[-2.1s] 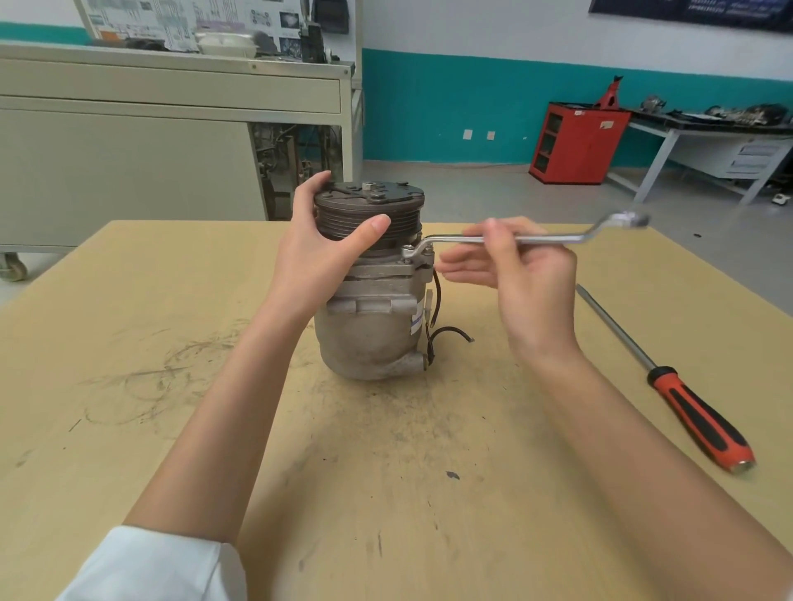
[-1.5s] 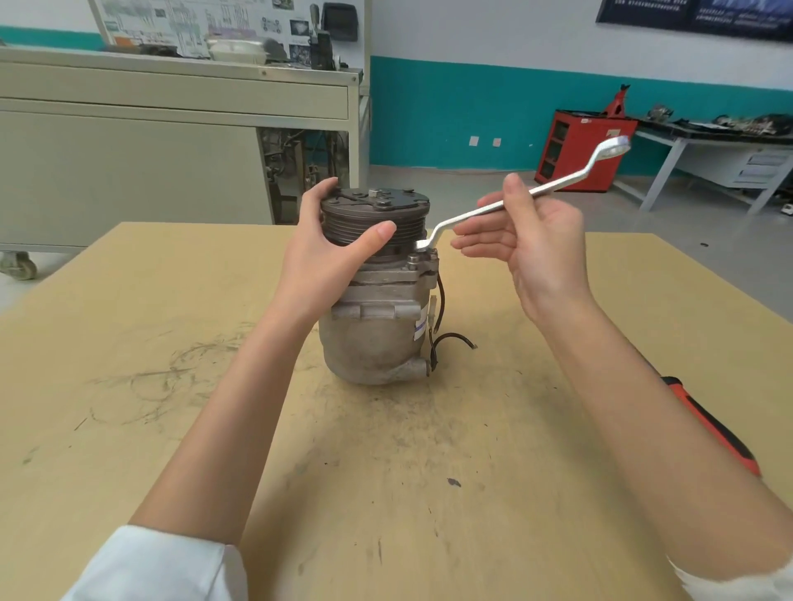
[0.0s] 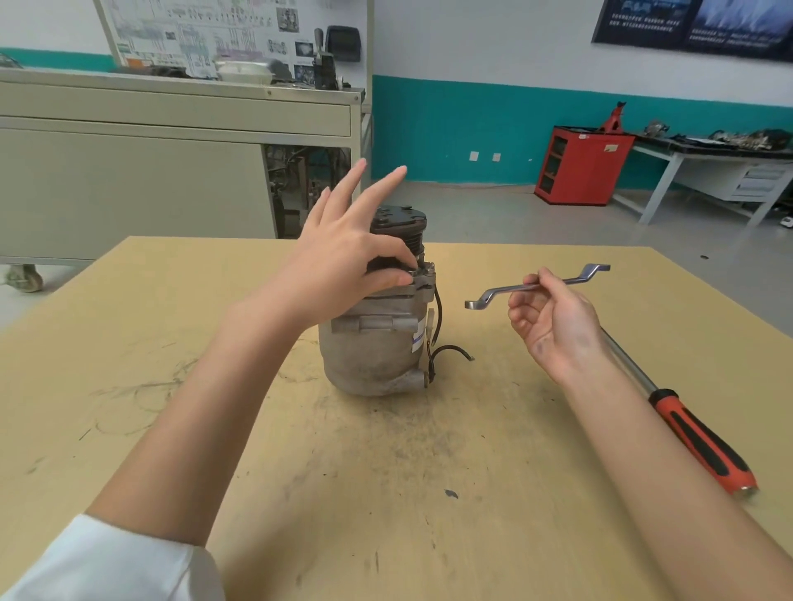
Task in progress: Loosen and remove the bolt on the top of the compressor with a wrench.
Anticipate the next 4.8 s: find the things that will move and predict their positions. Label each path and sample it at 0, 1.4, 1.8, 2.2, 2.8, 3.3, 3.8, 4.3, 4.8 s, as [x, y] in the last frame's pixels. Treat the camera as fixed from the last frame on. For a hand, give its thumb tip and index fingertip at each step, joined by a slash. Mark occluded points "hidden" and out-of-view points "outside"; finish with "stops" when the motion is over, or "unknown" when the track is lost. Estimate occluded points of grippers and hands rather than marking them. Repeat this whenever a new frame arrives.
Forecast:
silver offset ring wrench: [537, 286] [470, 246] [508, 223] [504, 266] [447, 242] [510, 244] [513, 261] [500, 217] [504, 275]
left hand: [405, 272]/[411, 262] [405, 307]/[385, 213] [404, 306]/[384, 213] [403, 306]/[383, 214] [391, 287]/[306, 194] [388, 287]/[305, 200] [389, 288]/[306, 204] stops
right hand: [540, 269]/[525, 281] [464, 237]/[450, 247] [507, 198]/[478, 223] [467, 245]/[454, 247] [446, 231]/[435, 241] [486, 225]/[457, 244] [492, 242]/[464, 254] [507, 198]/[478, 215] [474, 256]/[460, 256]

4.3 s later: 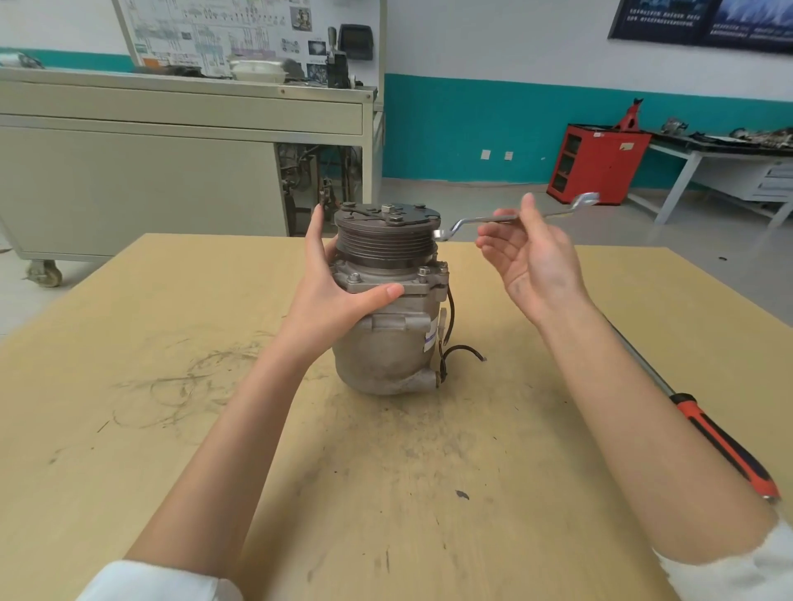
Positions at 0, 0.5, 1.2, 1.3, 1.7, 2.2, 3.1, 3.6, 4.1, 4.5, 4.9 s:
silver offset ring wrench: [515, 217] [520, 276] [474, 226] [496, 225] [522, 283] [479, 231] [478, 244] [533, 248] [493, 244] [508, 234] [518, 268]
right hand: [522, 197]/[492, 215] [489, 256]/[475, 255] [476, 213]/[464, 225] [502, 210]/[481, 223] [489, 262]/[481, 269] [476, 222]/[463, 228] [470, 240]/[462, 244] [509, 229]/[481, 245] [486, 241]/[471, 244] [510, 216]/[482, 231] [484, 247]/[477, 256]

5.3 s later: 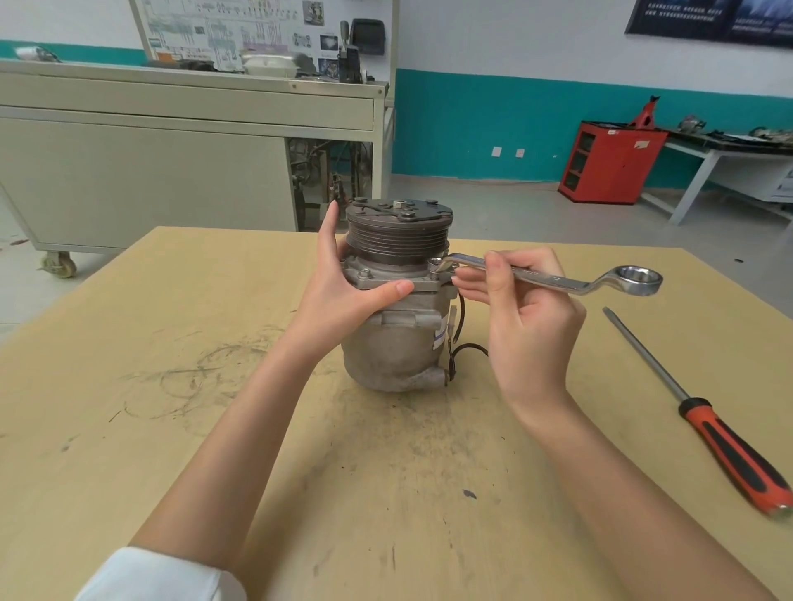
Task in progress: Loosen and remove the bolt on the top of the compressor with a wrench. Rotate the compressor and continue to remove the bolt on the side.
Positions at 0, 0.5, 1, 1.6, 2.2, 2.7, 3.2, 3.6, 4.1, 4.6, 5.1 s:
silver offset ring wrench: [530, 275] [528, 288] [504, 237] [529, 289] [515, 234] [470, 259] [566, 242] [593, 359] [613, 243] [530, 280] [525, 283]
small dark bolt: [435, 265] [435, 267] [434, 270] [436, 268] [435, 270] [487, 275] [532, 280] [579, 390] stops
left hand: [414, 285]/[338, 200] [414, 284]/[339, 201] [413, 284]/[339, 200] [414, 285]/[338, 201] [412, 284]/[339, 201] [415, 285]/[339, 202] [410, 284]/[337, 200] [398, 284]/[337, 206] [437, 289]/[316, 223] [425, 302]/[318, 228] [415, 299]/[326, 228]
right hand: [492, 251]/[491, 258] [485, 260]/[484, 274] [503, 220]/[484, 233] [491, 263]/[482, 272] [517, 216]/[501, 232] [426, 261]/[443, 271] [530, 260]/[536, 268] [570, 380]/[590, 387] [599, 211]/[555, 236] [500, 255]/[475, 266] [491, 246]/[469, 265]

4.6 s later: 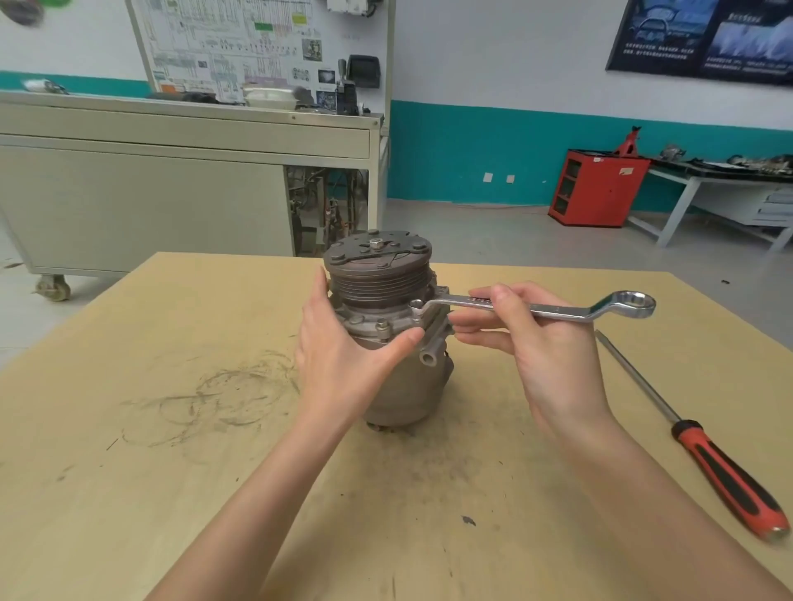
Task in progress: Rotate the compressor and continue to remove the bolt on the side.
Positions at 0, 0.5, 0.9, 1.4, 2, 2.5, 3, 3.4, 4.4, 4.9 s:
silver offset ring wrench: [523, 309] [518, 312] [491, 344] [524, 300] [508, 260] [510, 312] [482, 263] [501, 257] [519, 285] [496, 245]
right hand: [493, 285]/[470, 295] [485, 277]/[465, 295] [465, 308]/[456, 331] [492, 285]/[470, 297] [483, 243]/[463, 270] [468, 293]/[455, 296] [474, 257]/[463, 269] [505, 233]/[485, 254] [501, 264]/[480, 279] [497, 217]/[473, 240]

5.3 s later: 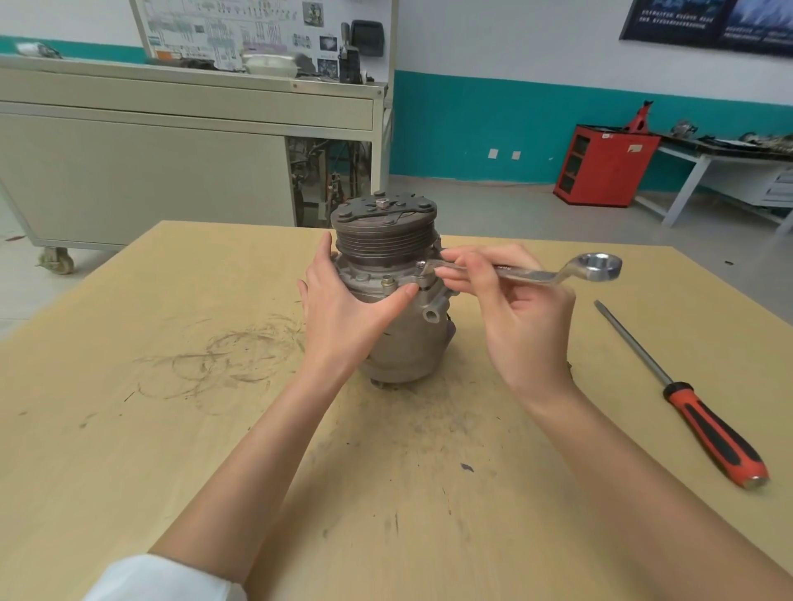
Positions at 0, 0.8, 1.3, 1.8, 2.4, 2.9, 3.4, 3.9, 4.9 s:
silver offset ring wrench: [508, 271] [459, 227] [518, 253] [496, 298] [471, 218] [506, 278] [464, 230] [536, 227] [465, 226]
right hand: [471, 249]/[455, 247] [458, 209]/[452, 223] [478, 232]/[461, 236] [458, 282]/[450, 268] [475, 198]/[464, 212] [466, 265]/[452, 256] [463, 218]/[456, 223] [505, 211]/[489, 226] [467, 208]/[461, 218]

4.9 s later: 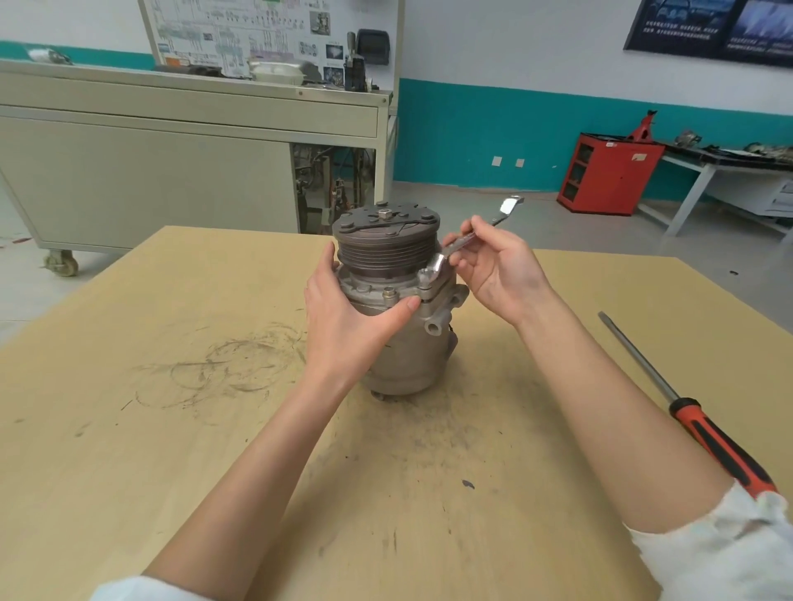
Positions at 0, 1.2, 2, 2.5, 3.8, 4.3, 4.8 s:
silver offset ring wrench: [468, 237] [482, 229] [502, 235] [532, 233] [529, 264] [459, 233] [516, 279]
right hand: [471, 219]/[464, 229] [485, 209]/[481, 220] [491, 217]/[478, 233] [522, 208]/[489, 234] [489, 238]/[469, 256] [457, 215]/[453, 228] [467, 251]/[450, 256]

